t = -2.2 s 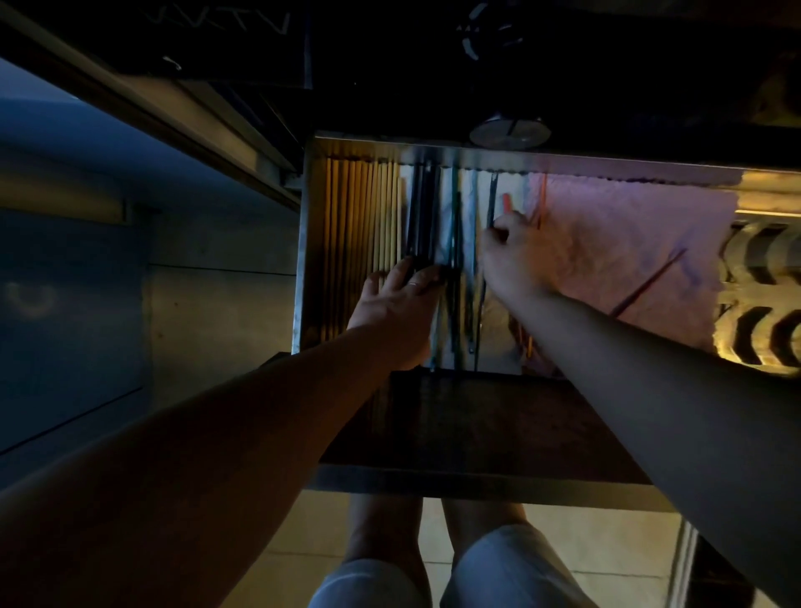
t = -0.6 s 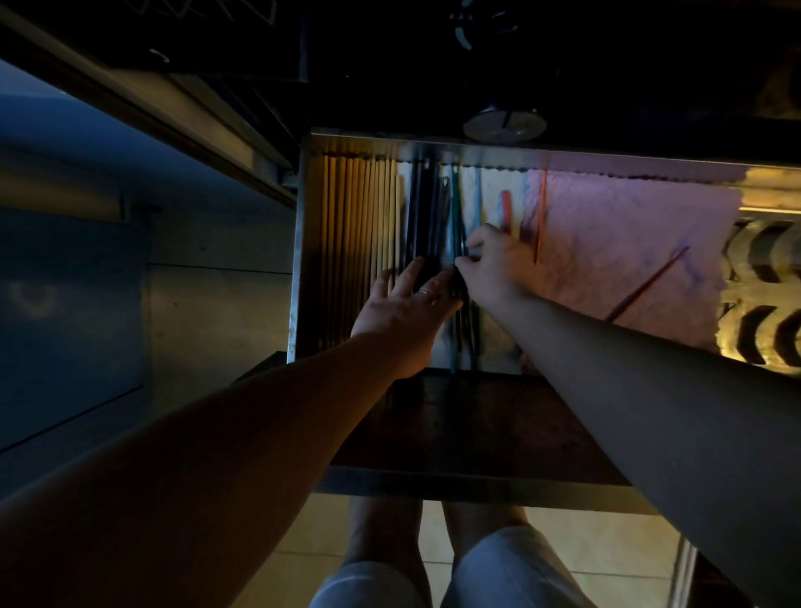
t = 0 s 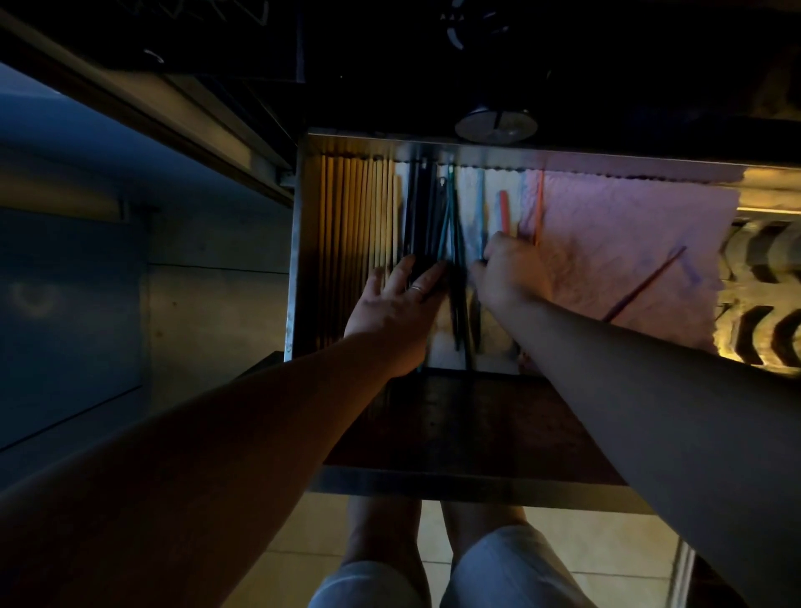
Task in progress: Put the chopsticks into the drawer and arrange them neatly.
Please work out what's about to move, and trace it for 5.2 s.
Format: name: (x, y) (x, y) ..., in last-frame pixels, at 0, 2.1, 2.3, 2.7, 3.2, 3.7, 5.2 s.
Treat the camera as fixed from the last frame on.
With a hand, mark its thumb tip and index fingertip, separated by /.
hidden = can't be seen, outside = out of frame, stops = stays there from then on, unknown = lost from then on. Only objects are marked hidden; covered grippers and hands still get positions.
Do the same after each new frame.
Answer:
blue-gray chopstick: (479, 261) (468, 271) (464, 270) (458, 266) (453, 269) (455, 271) hidden
red chopstick: (635, 293) (635, 293) (635, 293) (635, 293) (635, 293) (635, 293) (615, 290)
right hand: (477, 255)/(488, 250) (466, 261)/(470, 271) (462, 266)/(465, 277) (455, 258)/(456, 270) (463, 255)/(456, 260) (489, 276)/(478, 276) (622, 261)/(612, 265)

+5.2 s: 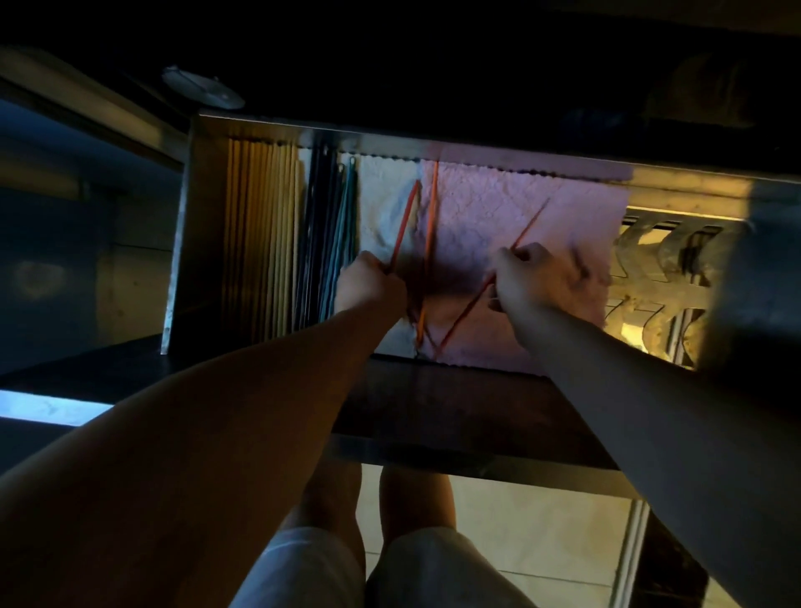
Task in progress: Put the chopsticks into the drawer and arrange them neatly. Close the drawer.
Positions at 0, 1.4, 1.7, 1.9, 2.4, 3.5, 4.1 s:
red chopstick: (393, 259) (360, 258) stops
red chopstick: (491, 277) (364, 261) stops
orange chopstick: (428, 256) hidden (392, 250) (376, 249) (371, 252) (354, 271) (354, 271)
metal drawer: (482, 301) (482, 301) (482, 301) (482, 301) (482, 301) (516, 332) (498, 372)

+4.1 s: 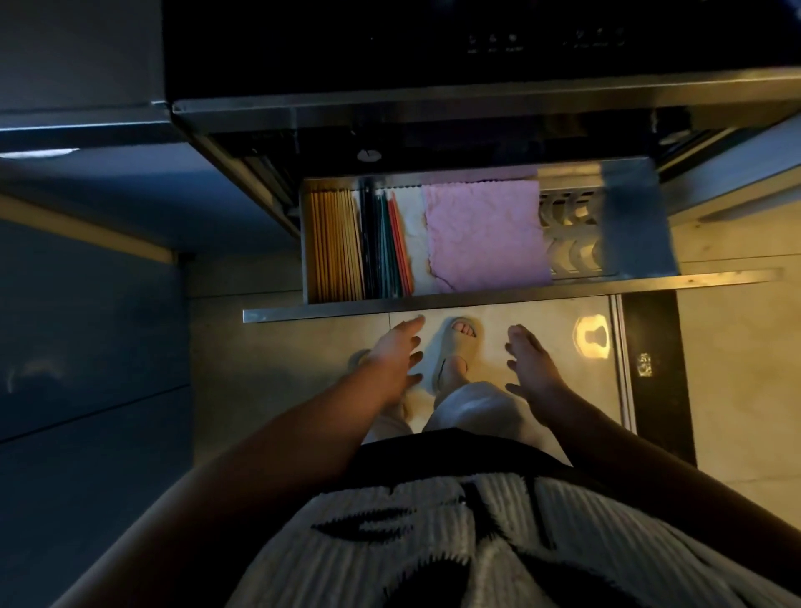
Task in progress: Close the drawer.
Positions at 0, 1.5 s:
metal drawer: (488, 244) (513, 166)
left hand: (423, 317)/(417, 323) (422, 173)/(443, 170)
right hand: (510, 328)/(513, 328) (627, 151)/(561, 181)

